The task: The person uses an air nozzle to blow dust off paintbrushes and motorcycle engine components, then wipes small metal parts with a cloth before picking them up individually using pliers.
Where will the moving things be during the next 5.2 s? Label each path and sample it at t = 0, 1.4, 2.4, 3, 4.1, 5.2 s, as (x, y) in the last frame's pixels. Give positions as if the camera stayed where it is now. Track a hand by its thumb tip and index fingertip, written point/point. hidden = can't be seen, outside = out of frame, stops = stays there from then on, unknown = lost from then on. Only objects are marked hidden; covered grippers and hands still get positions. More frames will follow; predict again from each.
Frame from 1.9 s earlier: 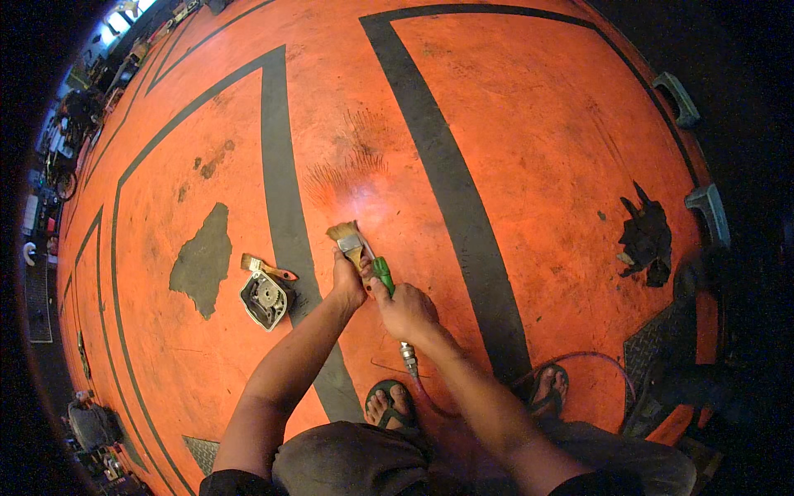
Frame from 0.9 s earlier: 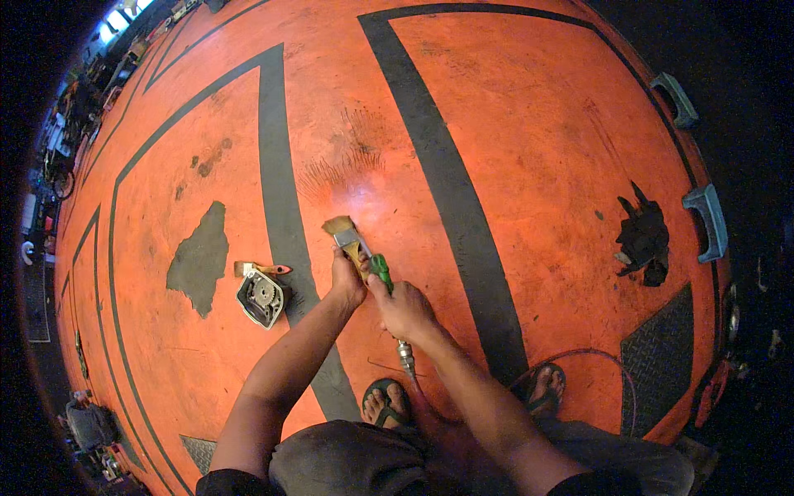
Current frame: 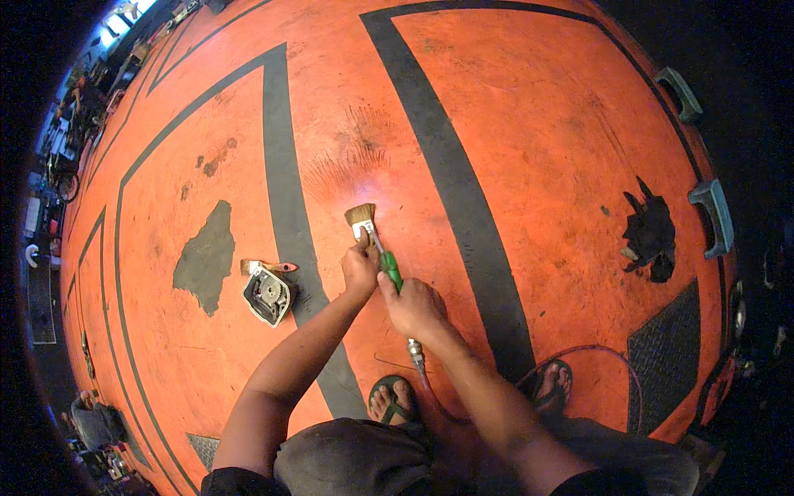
green air blow gun with hose: (391, 268) (409, 260) (418, 267) (420, 266) (376, 267) (378, 267)
left hand: (376, 247)/(371, 237) (388, 247)/(367, 227) (385, 250)/(366, 229) (385, 251)/(367, 231) (388, 250)/(376, 257) (379, 256)/(371, 235)
right hand: (378, 278)/(399, 307) (399, 265)/(411, 294) (417, 253)/(407, 271) (421, 250)/(412, 270) (373, 277)/(392, 295) (374, 274)/(395, 294)

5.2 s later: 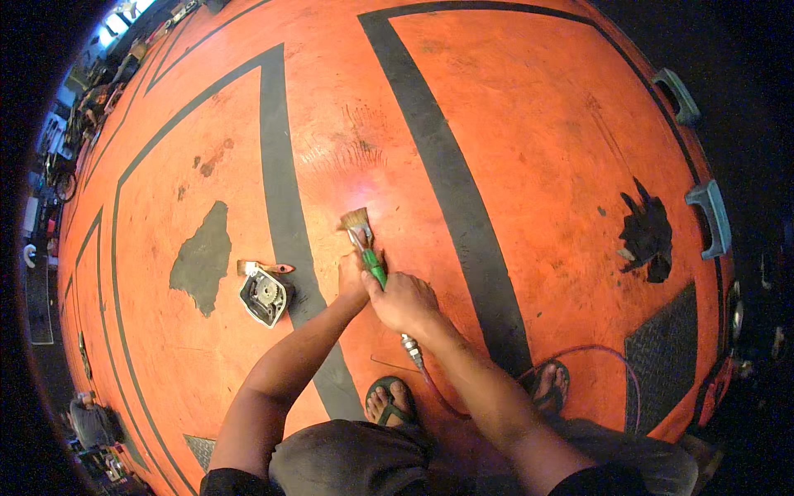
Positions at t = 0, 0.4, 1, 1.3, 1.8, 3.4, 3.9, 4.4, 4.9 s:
wide paintbrush with yellow handle: (360, 234) (363, 231) (352, 211) (368, 210) (379, 214) (401, 246) (393, 249) (432, 235) (670, 324)
green air blow gun with hose: (375, 267) (390, 264) (473, 255) (490, 249) (521, 224) (472, 217) stops
left hand: (376, 256)/(367, 235) (373, 255)/(344, 227) (353, 219)/(362, 218) (348, 192)/(381, 210) (356, 186)/(398, 207) (387, 174)/(409, 198) (369, 183)/(403, 197) (404, 178)/(422, 187) (279, 261)/(267, 251)
right hand: (371, 275)/(393, 294) (379, 272)/(401, 299) (481, 243)/(448, 245) (484, 248)/(465, 252) (499, 239)/(504, 245) (403, 278)/(419, 280) (402, 283)/(420, 283) (490, 269)/(500, 257) (659, 337)/(660, 342)

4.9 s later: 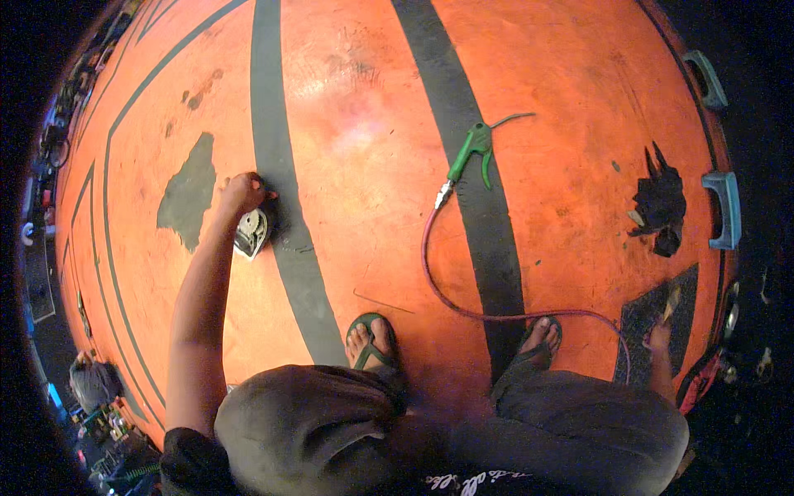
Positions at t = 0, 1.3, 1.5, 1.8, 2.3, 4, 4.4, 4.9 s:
wide paintbrush with yellow handle: (670, 306) (627, 341) (627, 341) (627, 341) hidden hidden hidden hidden
paintbrush with red-tipped orange handle: (264, 195) (252, 179) (207, 182) (235, 217) (246, 225) outside (123, 471) (74, 410)
silver engine valve cover: (253, 232) (253, 232) (253, 232) (253, 232) (255, 228) outside (129, 468) (77, 408)
thin bent metal rod: (383, 303) (370, 271) (369, 261) (358, 230) (357, 220) hidden hidden hidden
left hand: (270, 187)/(258, 178) (252, 187)/(250, 176) (218, 176)/(215, 169) (230, 207)/(231, 217) (247, 246)/(256, 255) outside (128, 482)/(133, 483) (76, 418)/(80, 418)
right hand: (656, 317)/(657, 322) (374, 285)/(371, 280) (382, 275)/(378, 262) (363, 245)/(366, 229) (354, 215)/(355, 213) unknown

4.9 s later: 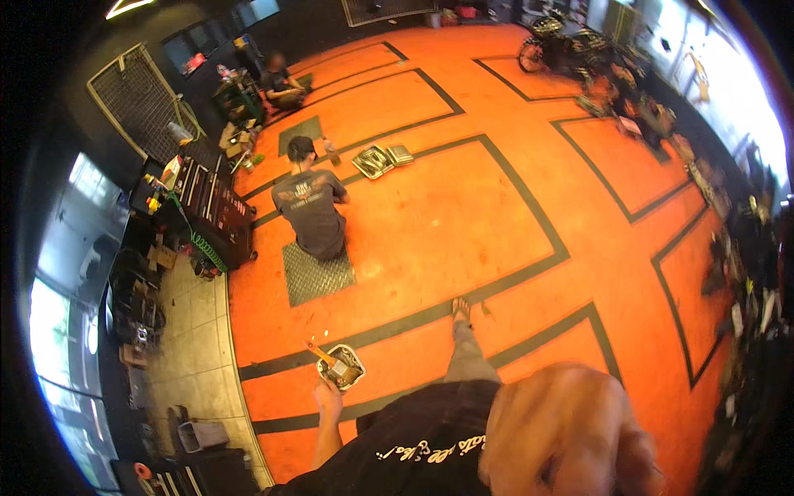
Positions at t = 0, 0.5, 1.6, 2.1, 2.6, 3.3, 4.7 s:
paintbrush with red-tipped orange handle: (334, 363) (360, 253) (385, 125) (361, 111) (354, 98) (315, 133) (311, 182)
silver engine valve cover: (340, 368) (371, 259) (392, 130) (366, 113) (354, 98) (311, 129) (330, 164)
left hand: (329, 377)/(330, 379) (359, 262)/(360, 270) (394, 128)/(399, 130) (369, 111)/(374, 113) (362, 95)/(365, 96) (320, 126)/(322, 125) (332, 160)/(333, 162)
right hand: outside (491, 216)/(496, 223) (472, 64)/(474, 69) (410, 60)/(413, 64) (341, 72)/(347, 67) (282, 108)/(282, 107) (312, 179)/(309, 182)

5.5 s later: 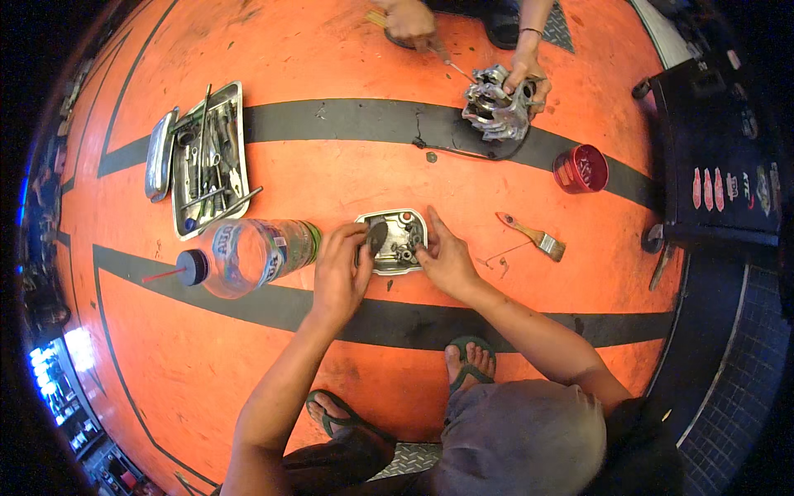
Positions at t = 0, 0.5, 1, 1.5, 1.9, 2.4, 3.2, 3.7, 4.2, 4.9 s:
silver engine valve cover: (393, 242) (418, 234) (411, 235) (411, 239) (436, 244) (444, 225) (433, 227) (461, 194) (503, 177) (494, 223)
round metal cam sprocket: (377, 238) (336, 258) stops
bunch of small nuts, bolts and washers: (406, 250) (430, 240) (425, 242) (427, 246) (452, 256) (436, 258) (408, 261) stops
left hand: (367, 246)/(363, 239) (330, 262)/(327, 256) (379, 251)/(380, 245) (386, 254)/(384, 257) (405, 255)/(401, 259) (362, 231)/(357, 224) (386, 283)/(364, 255) (406, 289)/(372, 256) stops
right hand: (419, 250)/(430, 212) (448, 233)/(449, 225) (441, 233)/(443, 220) (449, 221)/(437, 222) (469, 211)/(434, 219) (431, 223)/(439, 185) (421, 236)/(438, 180) (448, 222)/(455, 166) (518, 164)/(508, 134) (536, 179)/(500, 177)

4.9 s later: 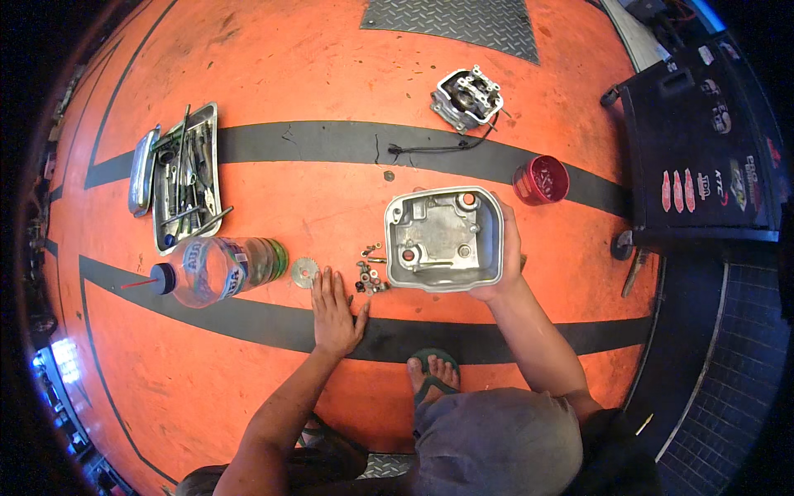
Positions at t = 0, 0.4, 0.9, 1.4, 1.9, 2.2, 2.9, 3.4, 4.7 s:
silver engine valve cover: (444, 239) (434, 254) (381, 265) (430, 244) (486, 218) (484, 216) (483, 213) (466, 193) (456, 188)
left hand: (364, 303)/(336, 272) (364, 306)/(335, 275) (339, 312)/(313, 283) (400, 272)/(406, 251) (458, 314)/(440, 261) (460, 332)/(448, 273) (430, 310)/(414, 273) (375, 298)/(353, 270) (366, 302)/(364, 292)
right hand: (487, 194)/(448, 194) (492, 206)/(441, 203) (445, 195)/(373, 213) (473, 221)/(418, 216) (535, 217)/(475, 192) (528, 209)/(477, 190) (524, 197)/(493, 185) (457, 222)/(478, 171) (401, 292)/(399, 275)

